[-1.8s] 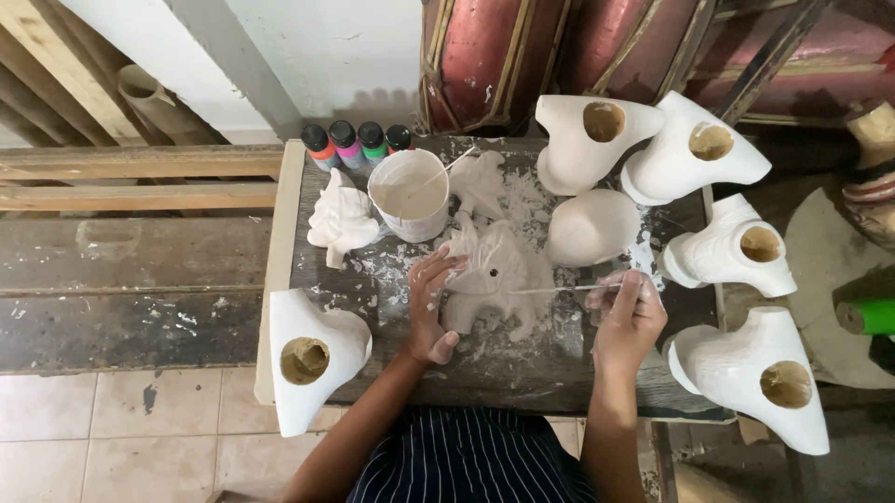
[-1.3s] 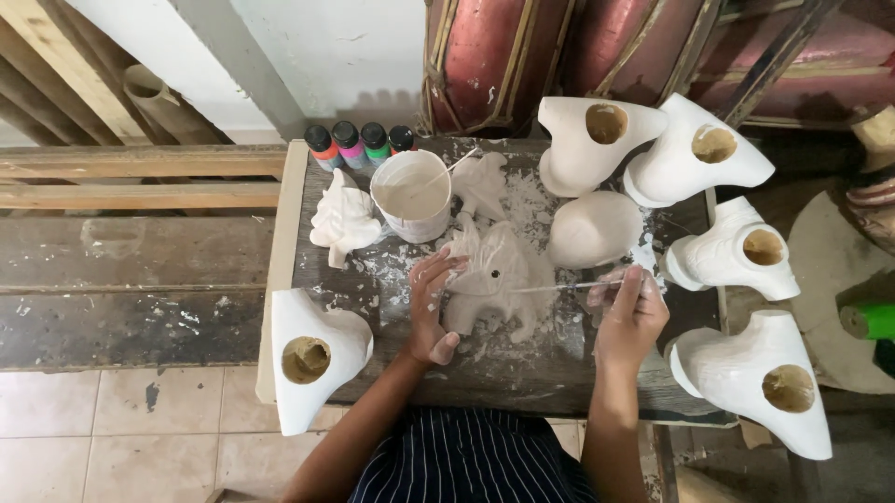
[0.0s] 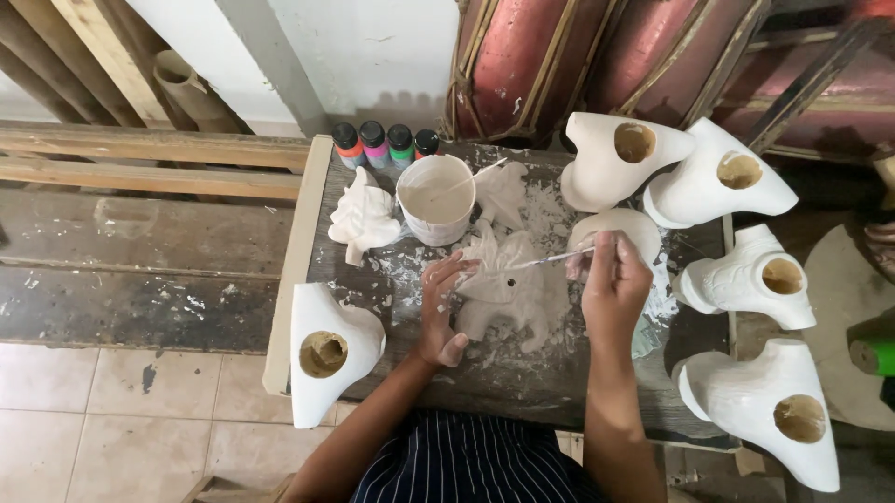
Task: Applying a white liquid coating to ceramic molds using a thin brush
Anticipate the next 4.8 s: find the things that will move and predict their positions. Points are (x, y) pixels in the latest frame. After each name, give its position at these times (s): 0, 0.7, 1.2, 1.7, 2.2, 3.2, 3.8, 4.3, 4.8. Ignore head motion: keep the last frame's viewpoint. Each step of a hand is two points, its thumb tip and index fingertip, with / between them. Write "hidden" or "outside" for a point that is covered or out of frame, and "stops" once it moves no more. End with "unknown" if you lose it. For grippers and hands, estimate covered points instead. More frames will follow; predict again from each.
thin paintbrush: (548, 260) (471, 184) (467, 202) stops
large white carved puppet head: (512, 285) (504, 282) (503, 284) (503, 283) (506, 282) (515, 293) (587, 350) (616, 345) (626, 346)
left hand: (465, 347)/(470, 272) (457, 340)/(459, 272) (464, 340)/(460, 271) (493, 355)/(465, 306) (484, 348)/(462, 310) (470, 347)/(436, 313) (495, 359)/(491, 324) (532, 346)/(536, 295) (543, 336)/(550, 281)
right hand: (602, 235)/(574, 251) (499, 177)/(496, 188) (525, 192)/(519, 187) (556, 245)/(545, 245) (543, 249)/(547, 221) (562, 262)/(567, 229) (661, 368)/(669, 312) (680, 369)/(701, 330) (662, 354)/(692, 333)

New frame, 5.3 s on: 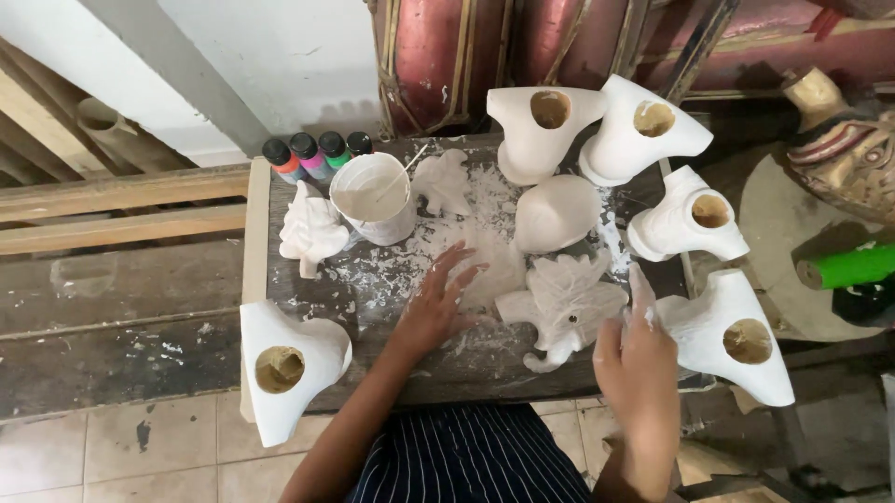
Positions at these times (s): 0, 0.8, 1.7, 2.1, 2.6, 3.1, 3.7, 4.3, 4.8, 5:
thin paintbrush: (403, 194) (403, 194) (403, 194) (403, 194) (403, 194) (403, 194) (403, 194) (391, 193) (409, 183) (463, 209)
white torso mold with neck hole: (291, 365) (288, 361) (464, 310) (469, 290) (462, 283) (458, 279) (461, 253) stops
left hand: (491, 325)/(483, 268) (417, 301)/(428, 284) (371, 331)/(428, 283) (472, 300)/(476, 282) (424, 252)/(467, 253) (447, 280)/(463, 253) (466, 265)/(465, 243) (455, 273)/(436, 242) (462, 273)/(414, 232) (458, 286)/(397, 232)
right hand: (615, 320)/(636, 267) (295, 352)/(306, 361) (485, 357)/(465, 279) (497, 259)/(497, 239) (479, 285)/(490, 225) (467, 289)/(477, 236) (421, 191)/(427, 172) (378, 176)/(388, 172) (419, 156)/(415, 162) (522, 187)/(522, 182)

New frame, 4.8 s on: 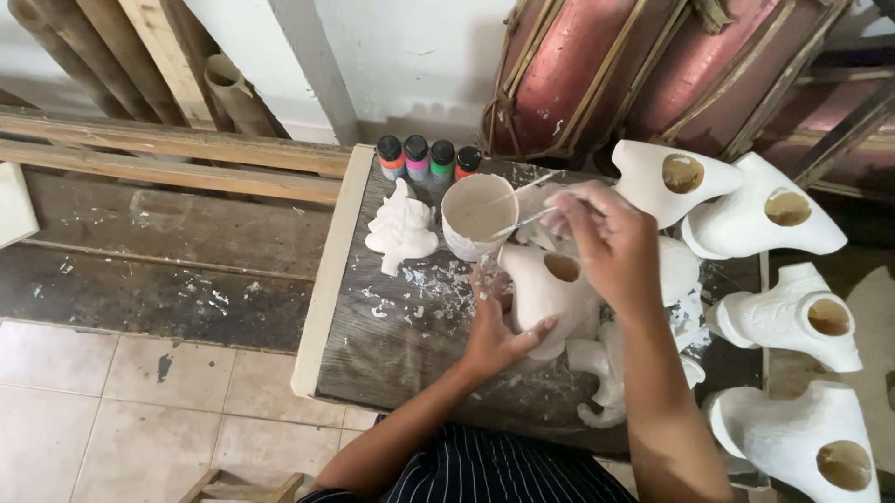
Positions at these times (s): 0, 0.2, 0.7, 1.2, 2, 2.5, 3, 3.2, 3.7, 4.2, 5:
thin paintbrush: (531, 219) (578, 257) (623, 326) (627, 330) (610, 339) (614, 346) (621, 345) (628, 334) (624, 336) (620, 332) (481, 214)
white torso mold with neck hole: (548, 293) (552, 299) (542, 304) (542, 309) stops
left hand: (556, 318)/(509, 261) (549, 330)/(497, 259) (552, 372)/(483, 260) (559, 370)/(487, 260) (560, 369)/(489, 260) (566, 368)/(488, 258) (564, 371)/(486, 263) (560, 368)/(482, 262) (568, 365)/(488, 253) (561, 369)/(484, 262) (563, 375)/(487, 251)
right hand: (560, 200)/(551, 203) (659, 257)/(658, 251) (705, 339)/(693, 340) (713, 349)/(697, 348) (701, 350)/(687, 351) (703, 349)/(690, 354) (711, 344)/(694, 351) (717, 342)/(697, 347) (711, 345)/(693, 348) (710, 341)/(696, 343) (485, 206)/(488, 209)

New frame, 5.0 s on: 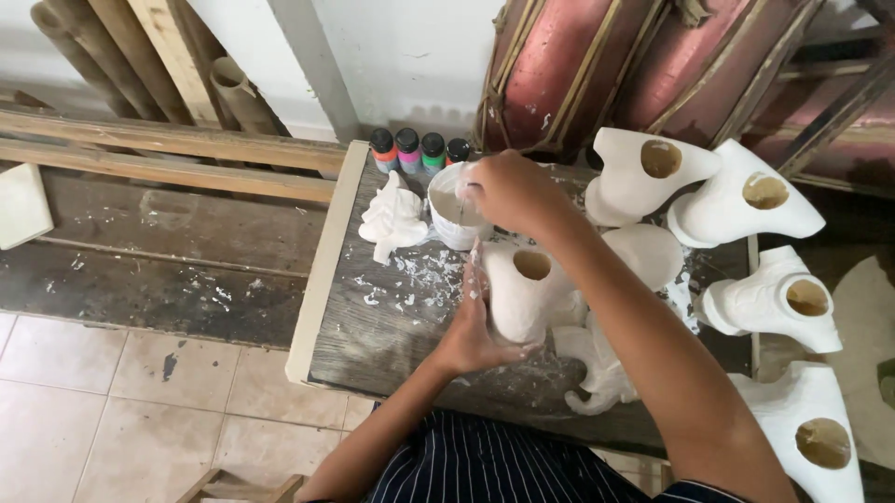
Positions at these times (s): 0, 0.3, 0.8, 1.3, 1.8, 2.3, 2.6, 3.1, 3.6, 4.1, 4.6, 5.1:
thin paintbrush: (466, 200) (451, 198) (570, 229) (597, 312) (591, 332) (590, 326) (589, 338) (591, 341) (595, 336) (609, 317) (600, 324) (592, 312)
left hand: (540, 349)/(469, 232) (536, 348)/(466, 230) (535, 345)/(470, 244) (537, 347)/(468, 243) (531, 353)/(462, 242) (535, 353)/(469, 238) (530, 358)/(467, 253) (523, 360)/(464, 254) (528, 358)/(464, 247) (522, 360)/(461, 257) (521, 360)/(459, 259) (530, 354)/(463, 245)
right hand: (468, 189)/(472, 194) (444, 194)/(453, 199) (664, 210)/(643, 222) (679, 324)/(663, 320) (677, 333)/(660, 335) (677, 336)/(660, 336) (668, 349)/(647, 347) (663, 343)/(644, 343) (672, 336)/(648, 340) (698, 329)/(679, 331) (686, 321)/(670, 327) (681, 321)/(662, 322)

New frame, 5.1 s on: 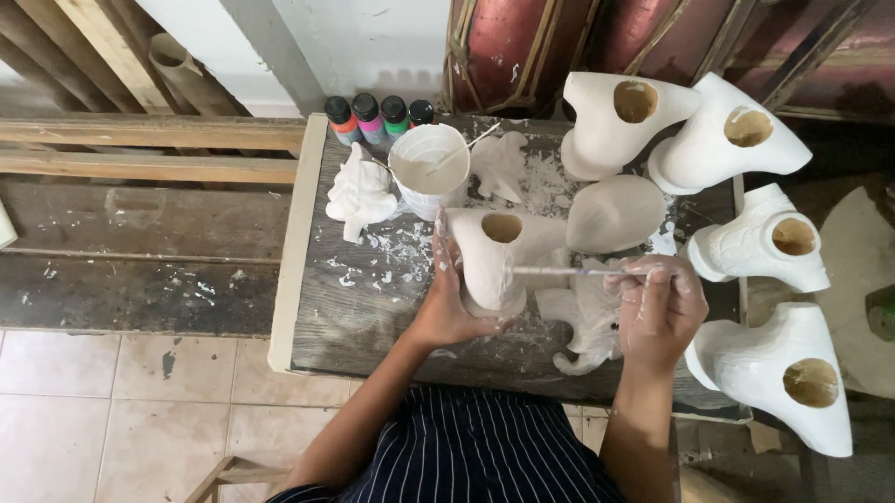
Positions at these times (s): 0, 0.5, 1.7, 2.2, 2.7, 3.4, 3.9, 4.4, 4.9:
thin paintbrush: (573, 271) (572, 279) (568, 284) (563, 281) (433, 159) (466, 157) (560, 253) (565, 256) (556, 287)
right hand: (665, 271)/(646, 274) (658, 273)/(641, 278) (646, 268)/(624, 277) (621, 264)/(604, 269) (441, 140)/(448, 149) (520, 135)/(499, 137) (644, 250)/(622, 247) (649, 252)/(621, 259) (622, 276)/(604, 285)

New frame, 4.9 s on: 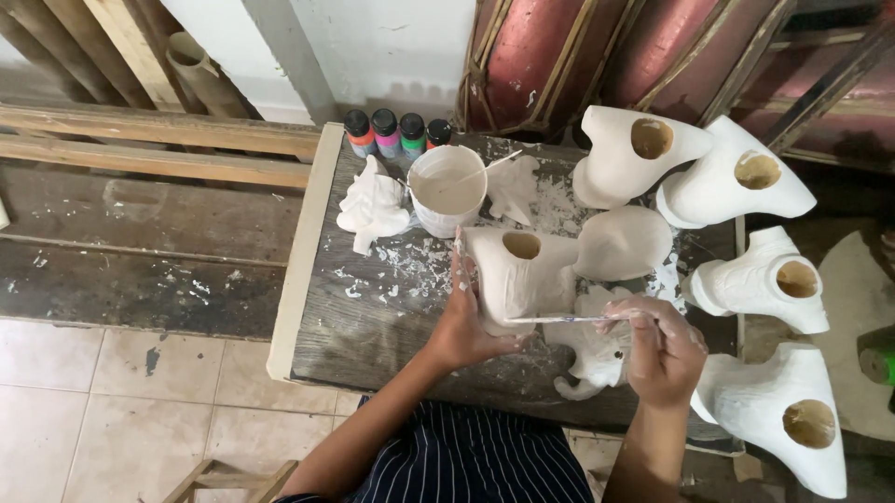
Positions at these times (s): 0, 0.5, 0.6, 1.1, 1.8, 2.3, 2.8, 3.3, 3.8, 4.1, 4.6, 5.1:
thin paintbrush: (571, 319) (583, 288) (577, 306) (589, 285) (574, 320) (576, 294) (566, 324) (585, 307) (571, 328) (566, 340) (580, 318) (587, 279)
right hand: (637, 313)/(617, 320) (674, 305)/(650, 305) (667, 303)/(643, 310) (682, 292)/(657, 296) (642, 311)/(623, 319) (652, 308)/(629, 305) (629, 319)/(607, 311) (656, 304)/(637, 309) (637, 341)/(627, 327) (623, 346)/(605, 336) (657, 338)/(639, 324) (659, 294)/(630, 297)

